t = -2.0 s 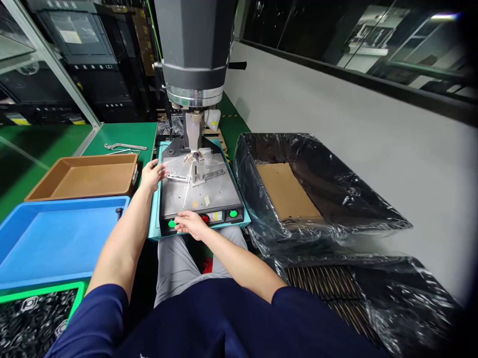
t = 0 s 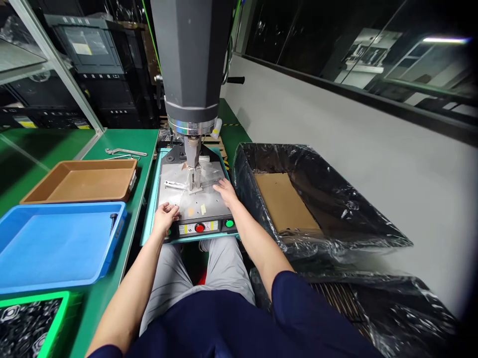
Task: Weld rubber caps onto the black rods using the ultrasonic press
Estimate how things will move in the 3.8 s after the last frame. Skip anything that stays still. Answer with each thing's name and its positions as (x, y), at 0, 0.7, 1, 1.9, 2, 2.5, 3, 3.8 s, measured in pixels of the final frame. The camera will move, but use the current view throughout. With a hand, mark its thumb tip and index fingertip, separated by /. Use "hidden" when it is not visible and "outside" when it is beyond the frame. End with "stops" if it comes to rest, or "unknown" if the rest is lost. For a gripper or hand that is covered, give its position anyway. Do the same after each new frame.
clear plastic film sheet: (196, 186) (201, 185) (201, 183) (188, 171) (188, 174) stops
black rod with cap: hidden hidden hidden hidden (202, 171) (205, 238) (187, 249) (179, 253)
left hand: (179, 205)/(171, 203) (202, 222)/(202, 218) (199, 204)/(186, 184) (176, 169)/(175, 161) (177, 172)/(176, 164) (198, 218)/(197, 216) (193, 248)/(195, 242) (188, 255)/(193, 250)
right hand: (213, 186)/(218, 179) (217, 181)/(218, 186) (224, 183)/(217, 185) (193, 162)/(194, 161) (200, 171)/(200, 169) (212, 228)/(210, 221) (185, 254)/(188, 242) (179, 245)/(188, 230)

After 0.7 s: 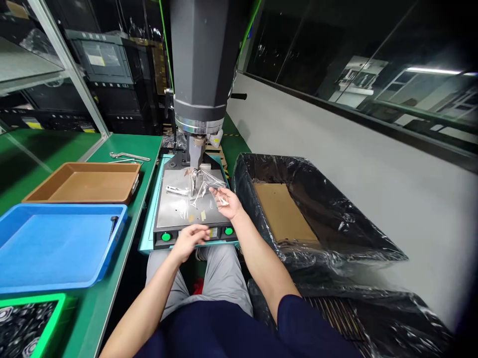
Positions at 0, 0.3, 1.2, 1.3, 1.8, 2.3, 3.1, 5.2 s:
clear plastic film sheet: (203, 191) (203, 189) (191, 177) (191, 180) stops
black rod with cap: hidden hidden hidden (205, 177) (207, 241) (192, 251) (188, 254) hidden
left hand: (203, 227)/(203, 224) (201, 209)/(189, 189) (180, 174)/(179, 167) (181, 176)/(180, 169) (199, 223)/(198, 221) (194, 252)/(195, 247) (188, 259)/(193, 255) unknown
right hand: (219, 187)/(219, 192) (226, 189)/(219, 192) (197, 169)/(197, 167) (203, 177)/(203, 175) (213, 233)/(211, 226) (186, 258)/(189, 246) (180, 249)/(189, 235) unknown

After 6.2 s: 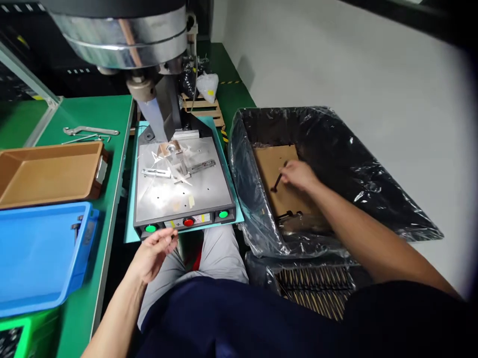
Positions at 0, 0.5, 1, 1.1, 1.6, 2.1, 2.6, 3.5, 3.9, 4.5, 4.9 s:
black rod: (279, 176) (191, 249) (185, 258) (185, 263) (181, 270) (189, 260) (193, 207) (180, 173) (175, 158) hidden hidden
black rubber cap: (171, 235) (163, 252) (159, 261) (156, 260) (175, 266) (183, 239) (188, 191) hidden hidden hidden hidden
left hand: (171, 237)/(171, 229) (158, 258)/(160, 245) (155, 269)/(156, 254) (154, 268)/(155, 254) (173, 275)/(172, 264) (182, 251)/(183, 238) (170, 201)/(171, 200) (160, 184)/(157, 185) (165, 187)/(164, 188) (165, 183)/(165, 186) (164, 181)/(165, 185)
right hand: (283, 162)/(287, 169) (198, 251)/(200, 245) (195, 262)/(201, 253) (195, 265)/(202, 256) (180, 272)/(185, 283) (180, 244)/(179, 244) (190, 188)/(188, 187) (163, 190)/(163, 185) (171, 159)/(173, 152) (163, 150)/(167, 146) (164, 150)/(166, 146)

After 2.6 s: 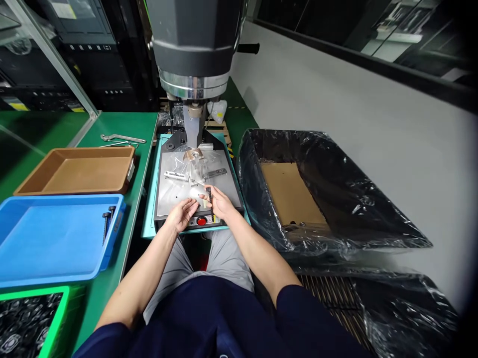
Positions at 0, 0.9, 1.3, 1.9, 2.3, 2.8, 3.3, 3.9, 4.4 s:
clear plastic film sheet: (193, 169) (192, 169) (193, 169) (193, 168) (197, 168) (199, 167) (200, 167) (204, 169) (202, 171)
black rod: (211, 204) (202, 174) (199, 162) hidden hidden hidden hidden hidden hidden
left hand: (190, 199)/(191, 198) (189, 180)/(187, 181) (195, 181)/(192, 183) (194, 178)/(193, 182) (194, 178)/(192, 182) (195, 179)/(193, 182) (193, 179)/(191, 184) (198, 183)/(195, 186) (202, 190)/(198, 190)
right hand: (210, 187)/(207, 187) (188, 187)/(187, 183) (196, 163)/(197, 157) (190, 155)/(192, 152) (191, 155)/(192, 153) (188, 155)/(193, 152) (193, 153)/(193, 152) (199, 154)/(200, 151) (219, 179)/(218, 175)

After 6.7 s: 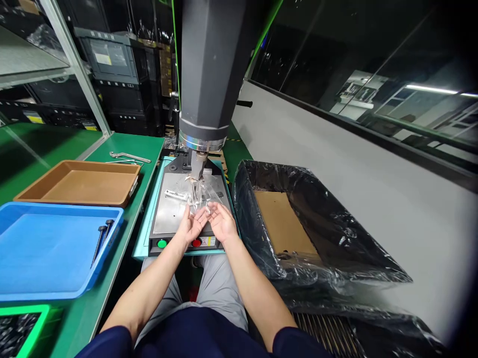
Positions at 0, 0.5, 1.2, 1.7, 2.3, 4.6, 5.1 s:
clear plastic film sheet: (198, 194) (191, 192) (185, 189) (196, 190) stops
black rod: hidden hidden (203, 182) (201, 244) (190, 251) (95, 246) (95, 246)
black rubber cap: hidden hidden hidden (201, 243) (191, 237) (96, 231) (96, 231)
left hand: (190, 204)/(199, 207) (179, 200)/(178, 199) (181, 194)/(179, 193) (186, 227)/(187, 230) (192, 260)/(193, 259) (25, 337)/(21, 338) (20, 326)/(19, 332)
right hand: (218, 204)/(216, 204) (189, 204)/(189, 199) (202, 180)/(203, 178) (194, 254)/(197, 240) (186, 252)/(186, 252) unknown

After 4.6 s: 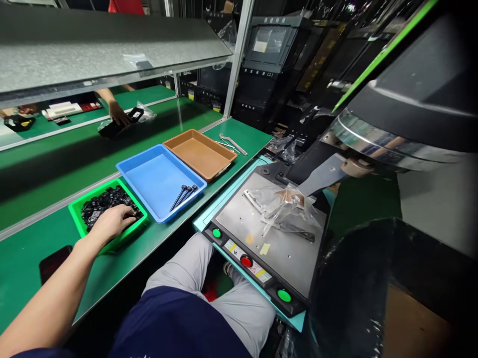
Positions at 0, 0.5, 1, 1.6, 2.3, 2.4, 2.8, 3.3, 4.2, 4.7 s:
black rod: hidden hidden hidden (233, 267) (225, 275) (224, 277) (232, 280) (245, 280) (244, 263) (278, 218)
black rubber cap: hidden hidden (197, 249) (220, 257) (223, 267) (224, 269) (231, 274) (244, 270) (273, 231) (287, 212)
left hand: (136, 217)/(135, 215) (137, 211)/(135, 213) (197, 252)/(196, 254) (219, 266)/(225, 259) (220, 274)/(224, 264) (220, 277)/(223, 266) (229, 280)/(229, 267) (237, 279)/(246, 270) (255, 222)/(249, 220) (271, 236)/(260, 232)

